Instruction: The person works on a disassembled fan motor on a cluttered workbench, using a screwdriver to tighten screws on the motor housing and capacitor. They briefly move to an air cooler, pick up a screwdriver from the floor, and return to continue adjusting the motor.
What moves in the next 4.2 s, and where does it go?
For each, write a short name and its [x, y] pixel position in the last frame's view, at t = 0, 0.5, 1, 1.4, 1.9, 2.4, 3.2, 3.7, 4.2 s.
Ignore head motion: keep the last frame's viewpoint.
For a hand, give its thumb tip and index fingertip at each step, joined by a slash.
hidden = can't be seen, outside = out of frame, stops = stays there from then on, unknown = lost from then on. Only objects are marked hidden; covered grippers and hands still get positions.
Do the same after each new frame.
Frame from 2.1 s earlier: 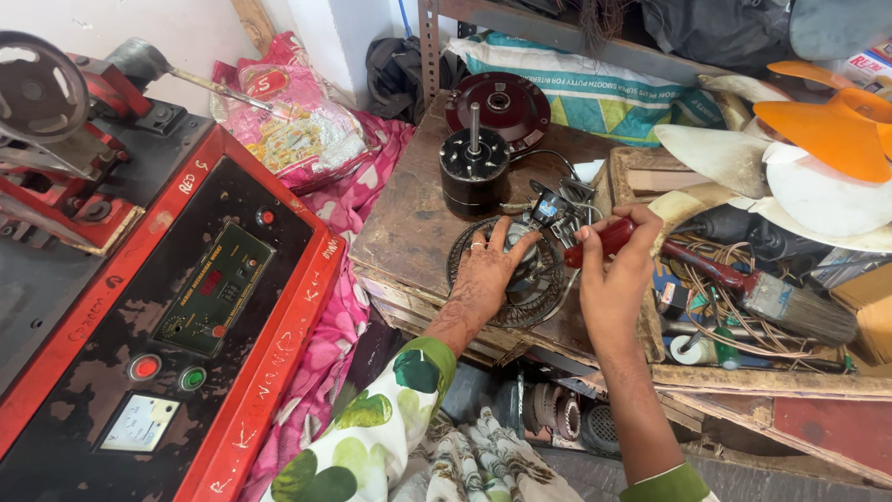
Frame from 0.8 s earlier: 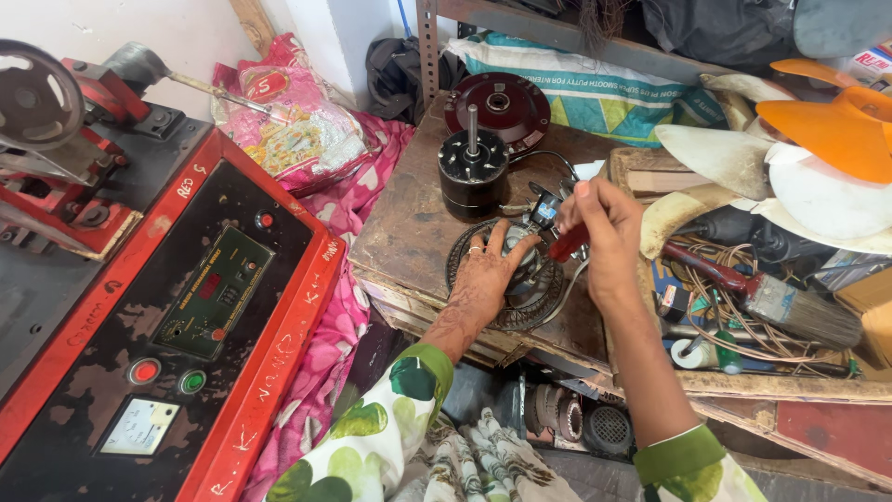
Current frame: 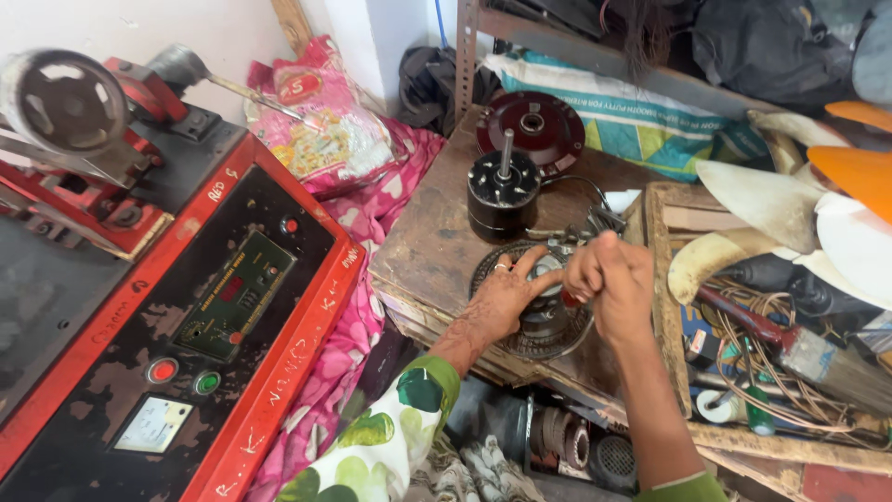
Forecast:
red-handled screwdriver: [573, 294] [647, 290] [620, 251] [615, 247] [607, 246] [603, 243] [591, 226] [603, 222] [599, 215]
left hand: [508, 321]/[564, 272] [549, 325]/[544, 229] [561, 323]/[558, 264] [558, 321]/[559, 263] [557, 320]/[561, 260] [555, 323]/[561, 261] stops
right hand: [612, 235]/[600, 285] [779, 248]/[719, 287] [732, 184]/[685, 243] [723, 177]/[678, 243] [700, 167]/[670, 242] [659, 159]/[643, 168] [632, 155]/[576, 175] [593, 200]/[640, 153] [584, 204]/[607, 173]

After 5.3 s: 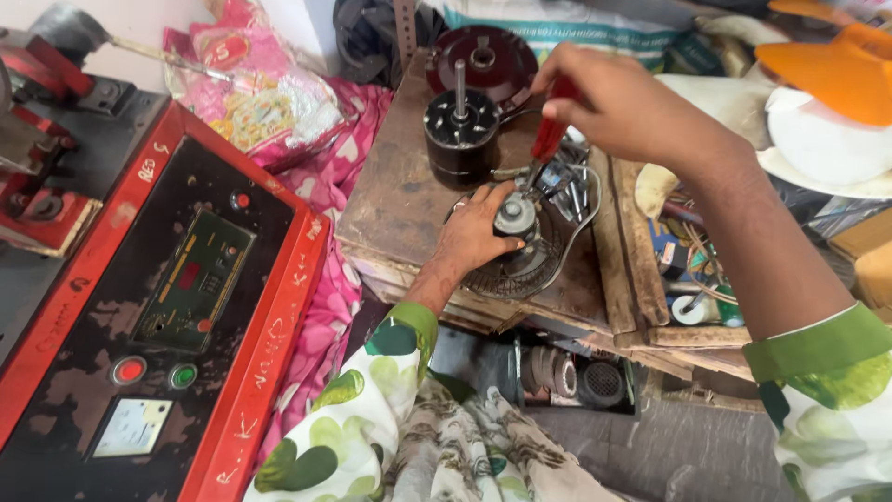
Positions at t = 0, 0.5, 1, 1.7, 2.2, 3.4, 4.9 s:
red-handled screwdriver: [551, 134] [549, 138] [547, 142] [557, 141] [563, 142] [510, 138] [612, 168]
left hand: [518, 248]/[513, 185] [521, 258]/[518, 198] [522, 259]/[515, 194] [545, 251]/[504, 201] [541, 242]/[493, 203] [532, 239]/[515, 184] [538, 243]/[513, 192]
right hand: [555, 107]/[546, 80] [552, 120]/[545, 92] [549, 132]/[551, 89] [556, 122]/[570, 83] [567, 129]/[584, 85] [503, 135]/[486, 89] [618, 152]/[662, 121]

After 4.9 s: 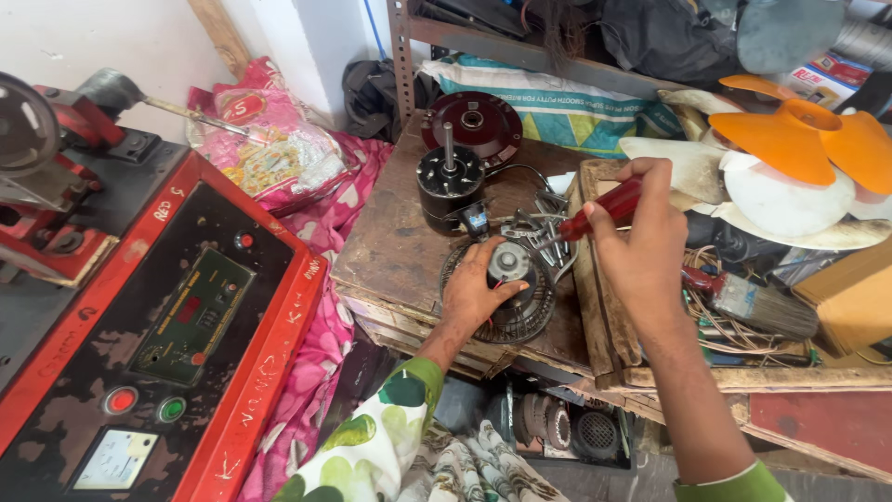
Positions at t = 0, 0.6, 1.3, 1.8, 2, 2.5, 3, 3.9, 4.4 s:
red-handled screwdriver: [585, 220] [572, 231] [561, 238] [551, 236] [554, 233] [558, 235] [560, 236] [556, 222] [547, 211]
right hand: [590, 206]/[627, 180] [572, 219]/[598, 186] [568, 237]/[579, 211] [557, 234]/[558, 214] [561, 233]/[557, 213] [563, 236]/[566, 213] [566, 237]/[572, 213] [542, 221]/[580, 184] [546, 199]/[569, 161]

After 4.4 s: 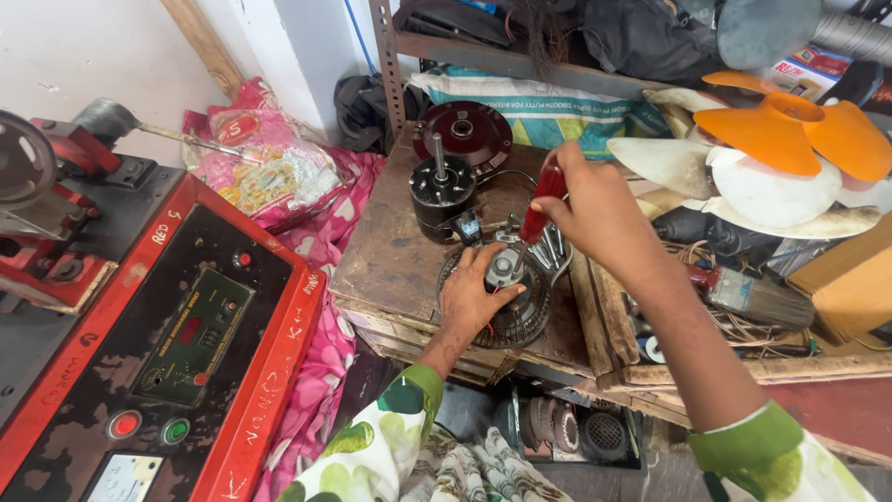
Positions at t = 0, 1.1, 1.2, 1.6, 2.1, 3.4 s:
red-handled screwdriver: [538, 215] [548, 109] [544, 105] [546, 146] [514, 170] [488, 213]
round maroon motor cover: [461, 135] [461, 135] [461, 135] [461, 135] [475, 153] [409, 166]
left hand: [522, 292]/[504, 245] [402, 239]/[393, 218] [395, 218]/[387, 200] [424, 183]/[418, 177] [455, 187]/[446, 184] [394, 217]/[388, 214]
right hand: [536, 203]/[557, 164] [547, 82]/[576, 84] [539, 84]/[561, 79] [531, 146]/[543, 132] [501, 177]/[514, 166] [466, 214]/[477, 201]

